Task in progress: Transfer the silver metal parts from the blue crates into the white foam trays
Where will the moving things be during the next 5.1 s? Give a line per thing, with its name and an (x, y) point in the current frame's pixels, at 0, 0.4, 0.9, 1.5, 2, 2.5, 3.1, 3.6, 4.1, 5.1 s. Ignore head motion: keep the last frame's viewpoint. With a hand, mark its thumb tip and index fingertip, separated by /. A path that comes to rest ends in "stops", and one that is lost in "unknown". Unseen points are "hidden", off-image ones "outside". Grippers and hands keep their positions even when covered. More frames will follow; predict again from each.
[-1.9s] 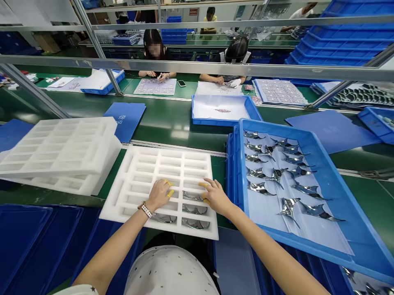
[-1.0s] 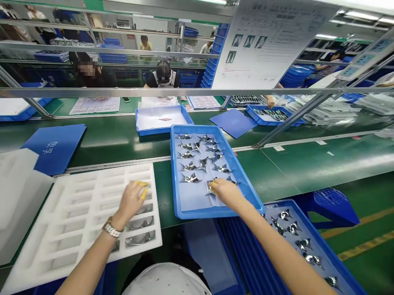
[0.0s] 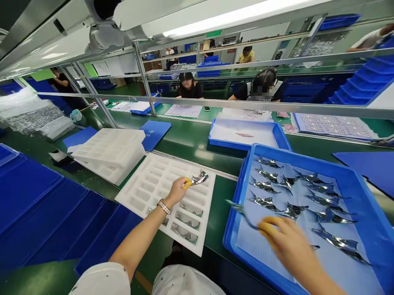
silver metal part: (198, 179) (177, 183) (185, 186) (193, 183) (195, 192) stops
silver metal part: (243, 213) (192, 197) (192, 199) stops
silver metal part: (300, 253) (300, 253) (300, 253) (300, 253) (300, 253) (300, 253) (300, 249) (277, 234) (176, 180) (180, 172)
silver metal part: (339, 243) (339, 243) (339, 243) (339, 243) (339, 243) (339, 243) (334, 239) (343, 240) (195, 180) (198, 182)
left hand: (190, 182)/(193, 184) (171, 187)/(172, 189) (174, 190)/(176, 193) (183, 181)/(184, 184) (182, 175)/(184, 178) (183, 174)/(186, 174) (306, 269)/(305, 264) (280, 227)/(279, 226) (165, 175)/(168, 175) (170, 166)/(172, 168)
right hand: (259, 228)/(254, 225) (205, 200)/(204, 204) (196, 191)/(195, 194) (203, 183)/(199, 179) (206, 192)/(203, 194) (205, 194)/(203, 192) (378, 263)/(369, 265) (363, 260)/(353, 250) (201, 179)/(200, 183) (208, 182)/(207, 186)

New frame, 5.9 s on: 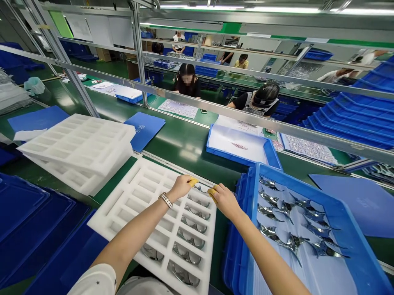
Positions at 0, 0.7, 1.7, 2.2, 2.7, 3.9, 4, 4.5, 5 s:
silver metal part: (270, 234) (270, 234) (270, 234) (280, 241) (182, 194) (152, 207) (151, 208) (157, 222) (159, 222)
silver metal part: (294, 243) (294, 243) (294, 243) (301, 247) (244, 221) (154, 236) stops
left hand: (195, 181)/(197, 185) (198, 181)/(196, 179) (257, 225)/(258, 228) (267, 231)/(264, 229) (172, 201)/(174, 206) (138, 212)/(136, 219) (137, 213)/(134, 220) (148, 218)/(150, 204) (146, 220)/(150, 204)
right hand: (211, 192)/(209, 193) (213, 195)/(211, 196) (337, 249)/(324, 242) (313, 247)/(302, 247) (260, 249)/(250, 238) (167, 234)/(167, 236) (166, 222)/(163, 221) (171, 224)/(168, 228) (169, 224)/(167, 228)

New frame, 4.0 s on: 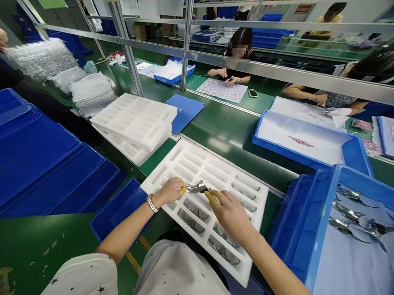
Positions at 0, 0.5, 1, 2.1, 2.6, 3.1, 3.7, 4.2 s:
silver metal part: (196, 188) (202, 201) stops
silver metal part: (345, 228) (345, 228) (345, 228) (345, 228) (373, 236) (211, 171) (200, 180) (211, 181)
silver metal part: outside outside outside outside (344, 245) (262, 204) (206, 191) (207, 193)
left hand: (183, 189)/(181, 194) (194, 195)/(195, 183) (189, 197)/(193, 184) (351, 222)/(358, 224) (349, 224)/(348, 224) (203, 176)/(204, 178) (191, 182)/(193, 183) (198, 177)/(198, 182)
right hand: (214, 203)/(210, 202) (217, 206)/(212, 209) (211, 206)/(207, 209) outside unknown

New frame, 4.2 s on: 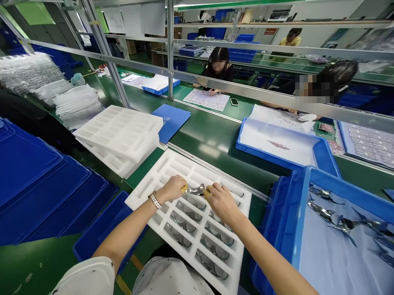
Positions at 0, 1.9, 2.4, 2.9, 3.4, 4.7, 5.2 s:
silver metal part: (196, 190) (202, 196) (202, 196) hidden hidden hidden hidden
silver metal part: (322, 212) (331, 216) (292, 198) (256, 182) (180, 180) (189, 178) hidden
silver metal part: hidden outside (366, 243) (319, 214) (203, 182) (205, 174) hidden
left hand: (183, 186)/(183, 192) (348, 235)/(347, 235) (366, 253)/(357, 245) (252, 205)/(254, 207) (174, 193)/(174, 196) (182, 176)/(186, 174) (187, 178)/(185, 179)
right hand: (209, 196)/(209, 198) outside unknown

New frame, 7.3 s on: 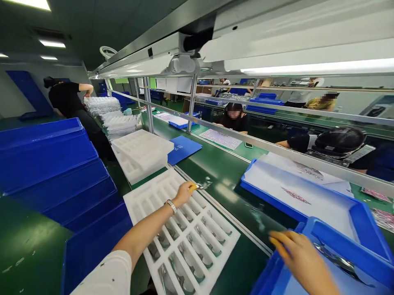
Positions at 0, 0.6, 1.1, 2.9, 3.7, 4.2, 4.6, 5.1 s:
silver metal part: (202, 185) (165, 179) (169, 181) (174, 185) stops
silver metal part: (261, 223) (183, 184) hidden (179, 180) stops
silver metal part: hidden hidden hidden (328, 253) (352, 272) (354, 272) (302, 198) (159, 174)
silver metal part: hidden hidden hidden hidden outside outside (255, 232) (169, 185)
left hand: (194, 187)/(196, 189) (158, 181)/(160, 183) (160, 182)/(161, 185) unknown
right hand: (251, 227)/(249, 225) (190, 186)/(187, 188) unknown

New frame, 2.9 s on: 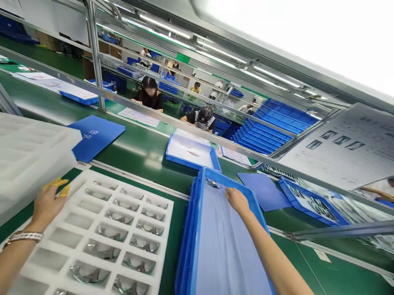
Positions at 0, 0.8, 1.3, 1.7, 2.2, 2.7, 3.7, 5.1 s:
silver metal part: (212, 184) (218, 186) (219, 186) (204, 159) (61, 191) (72, 201) (72, 214) hidden
silver metal part: hidden (239, 196) (254, 197) (185, 197) (90, 197) (89, 198) (85, 201) hidden
blue crate with liner: (228, 242) (228, 242) (228, 242) (228, 242) (228, 242) (228, 242) (228, 242) (259, 275)
right hand: (226, 192)/(223, 189) (249, 201)/(242, 202) (265, 210)/(258, 206) unknown

